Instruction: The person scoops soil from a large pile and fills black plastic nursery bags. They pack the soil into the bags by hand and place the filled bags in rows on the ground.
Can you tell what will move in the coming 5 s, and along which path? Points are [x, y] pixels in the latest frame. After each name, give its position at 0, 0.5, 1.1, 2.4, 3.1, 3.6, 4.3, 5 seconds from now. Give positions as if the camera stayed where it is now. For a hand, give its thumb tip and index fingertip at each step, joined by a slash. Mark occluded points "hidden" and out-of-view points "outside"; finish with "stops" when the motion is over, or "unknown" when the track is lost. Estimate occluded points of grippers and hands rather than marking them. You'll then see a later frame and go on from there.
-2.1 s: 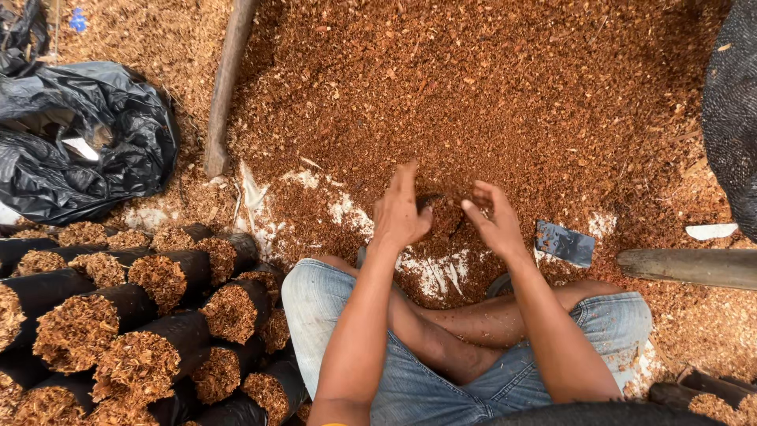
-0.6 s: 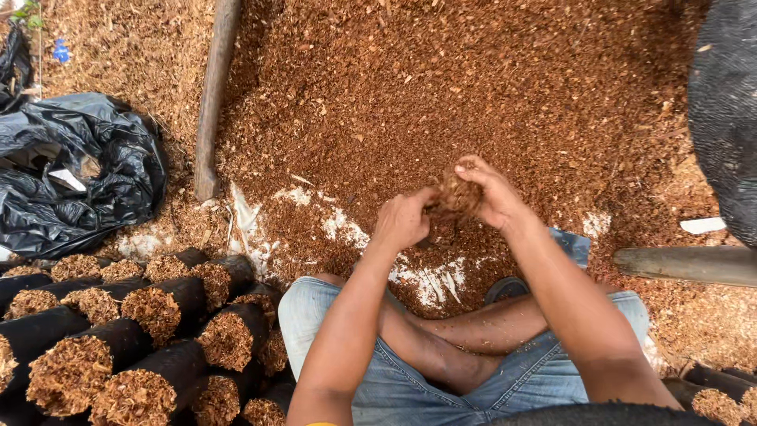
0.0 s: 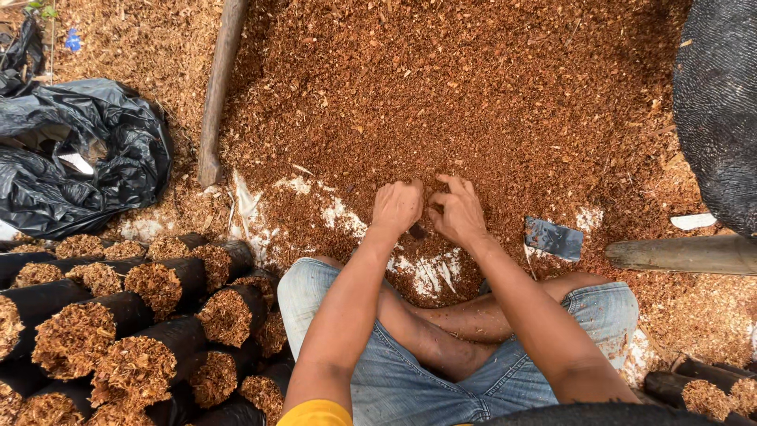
left hand: [411, 202]/[414, 203] [427, 212]/[428, 193] [411, 210]/[411, 216] [32, 166]/outside [157, 148]/outside outside [423, 234]/[396, 199] [417, 233]/[405, 195]
right hand: [432, 211]/[428, 203] [344, 289]/[305, 258] [435, 215]/[429, 207] [460, 230]/[471, 212] [459, 235]/[466, 216] [454, 236]/[463, 216] [439, 253]/[447, 209] [435, 212]/[427, 199]

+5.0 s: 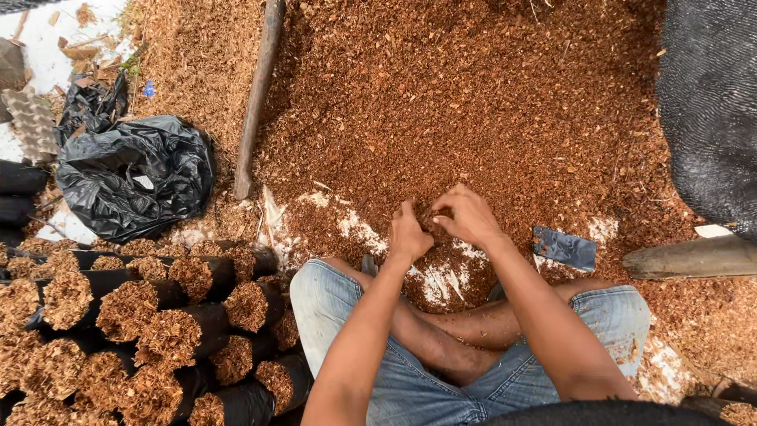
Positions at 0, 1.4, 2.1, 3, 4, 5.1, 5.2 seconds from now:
black plastic nursery bag: [433, 221] [433, 227] [438, 227] [439, 255] outside outside outside
left hand: [425, 241]/[415, 207] [419, 209]/[405, 213] [424, 212]/[401, 211] [432, 262]/[426, 260] outside outside outside
right hand: [441, 221]/[434, 209] [453, 202]/[452, 195] [463, 212]/[463, 212] [451, 236]/[443, 231] [480, 225]/[471, 221] [471, 233]/[466, 237] [471, 233]/[464, 237]

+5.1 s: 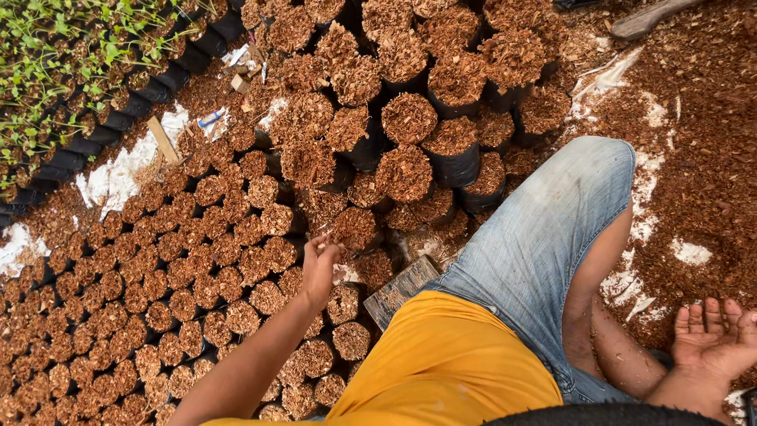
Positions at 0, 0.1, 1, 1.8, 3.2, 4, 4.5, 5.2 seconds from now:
stack of flat black plastic bags: outside outside outside outside [738, 374] [689, 321] [738, 328] outside
left hand: [339, 247]/[328, 237] [348, 260]/[337, 256] [376, 255]/[379, 254] [385, 272]/[389, 278] [727, 198]/[713, 190] [717, 326]/[686, 310] [727, 302]/[720, 303] [724, 281]/[740, 287]
right hand: [749, 314]/[731, 309] [748, 314]/[729, 307] [742, 308]/[723, 301] [714, 306]/[722, 304] [718, 383]/[725, 387] [712, 329]/[743, 311] outside outside

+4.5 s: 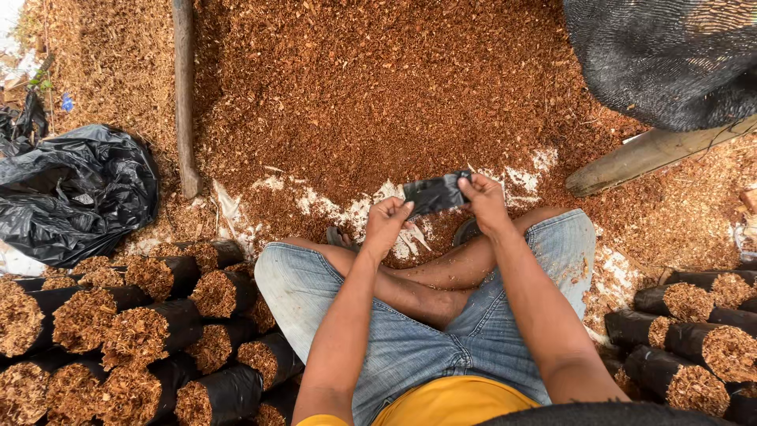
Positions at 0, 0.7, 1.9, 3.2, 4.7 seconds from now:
stack of flat black plastic bags: [436, 193] [505, 189] stops
left hand: [411, 206]/[412, 208] [394, 205]/[400, 196] [381, 171]/[384, 166] [396, 186]/[406, 162] [381, 201]/[387, 186]
right hand: [462, 181]/[459, 181] [433, 195]/[430, 183] [473, 96]/[517, 90] [442, 133]/[427, 140] [438, 126]/[458, 109]

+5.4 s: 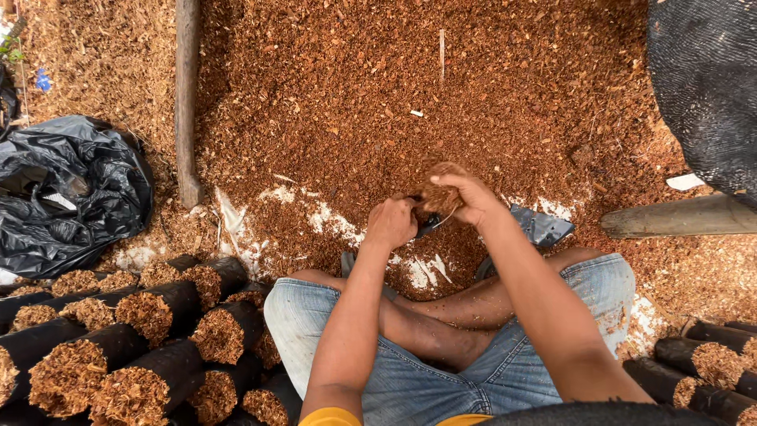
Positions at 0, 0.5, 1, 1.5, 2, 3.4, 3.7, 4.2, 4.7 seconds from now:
black plastic nursery bag: [427, 218] [416, 212] [413, 214] [410, 216] [421, 219] [411, 228] [418, 227] [417, 228] [406, 232]
left hand: [407, 222]/[417, 214] [392, 241]/[400, 192] [405, 232]/[409, 207] [401, 232]/[404, 220] [405, 227]/[408, 226] [407, 226]/[405, 209] [403, 226]/[399, 217] [420, 223]/[420, 207] [397, 229]/[399, 220]
right hand: [433, 180]/[434, 169] [416, 223]/[424, 188] [449, 222]/[426, 197] [419, 207]/[414, 196] [426, 254]/[435, 207] [448, 222]/[420, 205] [435, 221]/[432, 207] [448, 252]/[465, 203] [426, 246]/[417, 218]

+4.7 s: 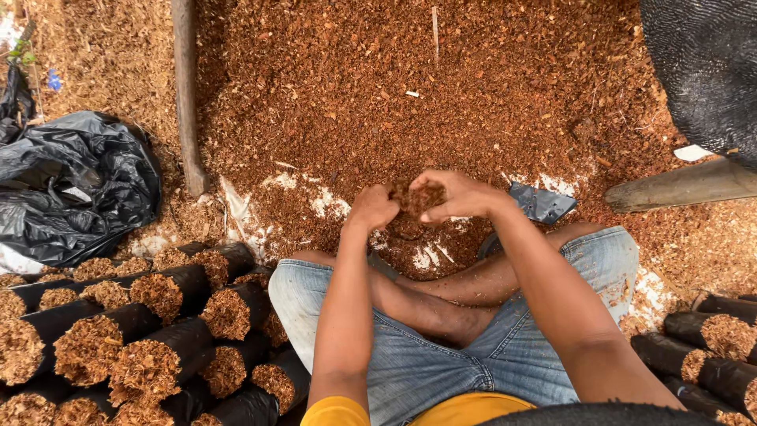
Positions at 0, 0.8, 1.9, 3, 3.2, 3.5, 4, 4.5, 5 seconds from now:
stack of flat black plastic bags: [542, 202] [542, 202] [542, 202] [542, 202] [542, 202] [533, 204] [480, 202] [463, 231] [539, 203]
black plastic nursery bag: [408, 211] [420, 205] [422, 215] [188, 223] [190, 228] stops
left hand: [398, 207]/[400, 199] [404, 200]/[404, 202] [412, 221]/[405, 194] [152, 237]/[159, 234] [168, 242]/[160, 239] [162, 230]/[152, 222] [485, 242]/[471, 226] [463, 219]/[454, 238] [445, 224]/[439, 213]
right hand: [425, 221]/[416, 195] [435, 204]/[414, 173] [438, 221]/[433, 197] [465, 209]/[468, 197] [474, 210]/[477, 193] [534, 217]/[552, 158] [474, 197]/[475, 193] [469, 224]/[470, 215] [465, 246]/[455, 229]

